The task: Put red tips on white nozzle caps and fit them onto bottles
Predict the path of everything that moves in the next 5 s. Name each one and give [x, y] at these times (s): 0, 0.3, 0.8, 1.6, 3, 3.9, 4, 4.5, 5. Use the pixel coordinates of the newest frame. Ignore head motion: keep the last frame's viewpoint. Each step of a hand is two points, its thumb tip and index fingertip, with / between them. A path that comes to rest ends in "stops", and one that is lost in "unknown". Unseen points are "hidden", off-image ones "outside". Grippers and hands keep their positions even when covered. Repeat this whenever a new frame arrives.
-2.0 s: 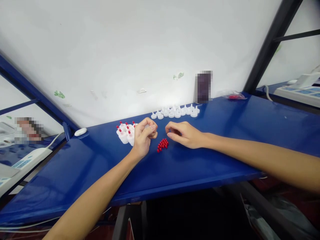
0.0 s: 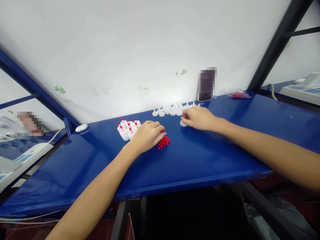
white nozzle cap: [183, 123] [180, 125] [175, 125] [169, 125] [175, 129] [172, 129] stops
small red tip: hidden hidden hidden hidden [138, 155] [170, 115] [170, 117] hidden hidden
left hand: [166, 134]/[165, 133] [159, 128]/[159, 128] [155, 128]/[157, 126] [159, 134]/[157, 134] [142, 158]/[139, 156] [172, 113]/[170, 117] [172, 117]/[171, 121] [174, 119]/[173, 126] [171, 120]/[179, 120]
right hand: [183, 118]/[188, 121] [179, 122]/[185, 124] [175, 124]/[180, 125] [173, 126]/[171, 124] [174, 131]/[172, 127] [169, 135]/[172, 129] [170, 134]/[174, 128] [170, 130]/[178, 127] [167, 134]/[173, 131]

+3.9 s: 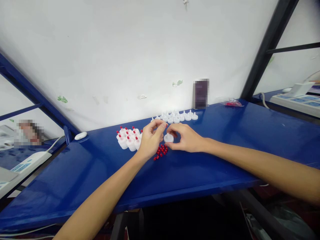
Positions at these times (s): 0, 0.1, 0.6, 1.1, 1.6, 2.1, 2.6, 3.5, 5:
white nozzle cap: [169, 138] [169, 137] [170, 136] [168, 137] [168, 140] [170, 140] [156, 129] [151, 128] [143, 136]
small red tip: [166, 125] [167, 127] hidden hidden hidden hidden hidden [152, 128] [142, 132]
left hand: [168, 123]/[167, 127] [168, 127]/[168, 130] [170, 129]/[170, 135] [168, 129]/[176, 129] [168, 131]/[172, 143] [172, 133]/[172, 144] [163, 124]/[164, 128] [163, 128]/[159, 127] [149, 134]/[151, 132]
right hand: [166, 143]/[170, 137] [167, 142]/[171, 137] [167, 139]/[175, 136] [164, 143]/[170, 139] [164, 142]/[177, 138] [164, 145]/[176, 138] [170, 129]/[175, 128] [170, 136]/[170, 133] [174, 133]/[170, 125]

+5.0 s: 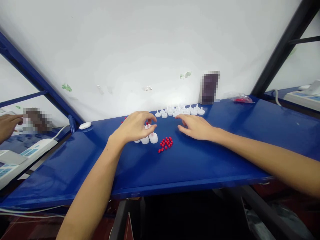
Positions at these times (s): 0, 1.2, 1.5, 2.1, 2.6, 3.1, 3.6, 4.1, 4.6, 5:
white nozzle cap: hidden [181, 117] [181, 117] [180, 116] [181, 118] [180, 124] [176, 126] stops
small red tip: hidden hidden hidden [175, 154] [175, 154] [176, 155] [171, 125] hidden hidden hidden
left hand: [155, 126]/[156, 124] [162, 154]/[157, 153] [162, 154]/[159, 154] [173, 154]/[175, 152] [178, 159]/[180, 153] [176, 157]/[176, 156] [172, 127]/[171, 125] [173, 126]/[173, 124] [172, 125]/[173, 122] [173, 122]/[171, 121]
right hand: [179, 127]/[175, 119] [183, 123]/[182, 116] [184, 122]/[184, 114] [184, 122]/[183, 116] [182, 122]/[183, 116] [179, 126]/[181, 122] [175, 130]/[176, 124] [175, 133]/[173, 126] [175, 130]/[172, 123] [174, 130]/[173, 123]

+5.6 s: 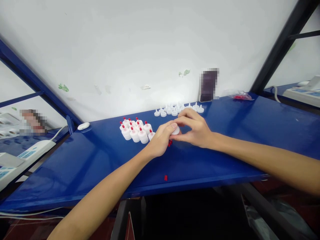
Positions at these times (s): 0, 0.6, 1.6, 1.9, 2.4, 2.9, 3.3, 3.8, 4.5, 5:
white nozzle cap: [175, 130] [165, 124] [150, 122] [149, 126] [149, 127] hidden hidden hidden hidden hidden
small red tip: hidden hidden [150, 117] [149, 122] [149, 126] hidden hidden hidden hidden hidden
small red tip: [166, 177] [166, 177] [166, 177] [166, 177] [166, 177] [167, 176] [168, 159] [170, 138] [172, 126] [174, 119]
white nozzle cap: hidden hidden hidden hidden hidden hidden hidden [173, 105] [173, 121] [168, 121]
left hand: [177, 123]/[182, 133] [172, 119]/[172, 124] [156, 116]/[155, 123] [157, 123]/[153, 126] [155, 124]/[152, 128] [166, 109]/[166, 109] [171, 112]/[175, 108] [172, 107]/[174, 106] [168, 121]/[166, 122] [163, 118]/[163, 121]
right hand: [169, 135]/[172, 126] [180, 129]/[172, 121] [174, 139]/[172, 142] [174, 139]/[172, 142] [173, 144]/[171, 146] [172, 177]/[168, 176] [172, 184]/[163, 180] [171, 139]/[170, 140] [174, 122]/[173, 123] [174, 121]/[174, 123]

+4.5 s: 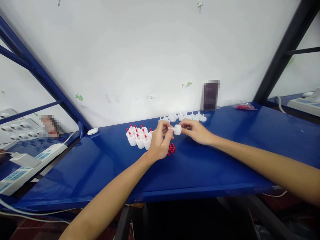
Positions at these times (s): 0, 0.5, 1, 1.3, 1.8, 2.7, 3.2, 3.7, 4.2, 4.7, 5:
small red tip: [175, 134] [178, 128] [179, 127] [179, 126] [178, 129] [177, 131] [176, 134] [163, 127] hidden hidden hidden
white nozzle cap: [177, 129] [172, 129] [167, 129] [171, 129] [173, 133] [173, 134] [174, 136] [164, 129] [162, 129] [159, 131] [158, 127]
left hand: [172, 129]/[170, 130] [168, 126]/[167, 128] [165, 126]/[164, 128] [168, 127]/[168, 126] [180, 137]/[179, 131] [180, 138]/[179, 132] [181, 137]/[179, 140] [172, 131]/[171, 129] [164, 124]/[170, 127] [161, 125]/[164, 132] [163, 126]/[163, 129]
right hand: [178, 129]/[177, 131] [178, 129]/[177, 131] [179, 128]/[178, 129] [179, 127]/[179, 127] [181, 132]/[180, 132] [181, 133]/[176, 132] [179, 136]/[177, 133] [181, 134]/[177, 134] [181, 137]/[176, 136] stops

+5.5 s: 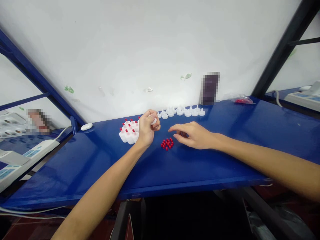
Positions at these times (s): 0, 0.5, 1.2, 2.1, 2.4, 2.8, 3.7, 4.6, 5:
white nozzle cap: [154, 121] [153, 120] [154, 119] [152, 132] [149, 142] hidden hidden [149, 142] [149, 142]
white nozzle cap: [188, 112] [186, 113] [185, 118] [179, 125] [179, 125] [179, 126] [178, 126] [176, 130] [178, 126]
small red tip: hidden hidden hidden hidden hidden hidden [163, 145] [156, 152] hidden
left hand: [156, 114]/[156, 119] [163, 115]/[158, 120] [166, 117]/[159, 120] [153, 134]/[155, 135] [152, 135]/[152, 137] [167, 135]/[165, 138] [159, 146]/[162, 146] [168, 127]/[165, 127] [151, 161]/[152, 154]
right hand: [176, 136]/[168, 132] [184, 120]/[181, 112] [184, 119]/[181, 111] [181, 124]/[174, 113] [181, 125]/[175, 114] [180, 125]/[179, 121] [178, 128]/[176, 124] [174, 133]/[179, 133] [177, 128]/[185, 130]

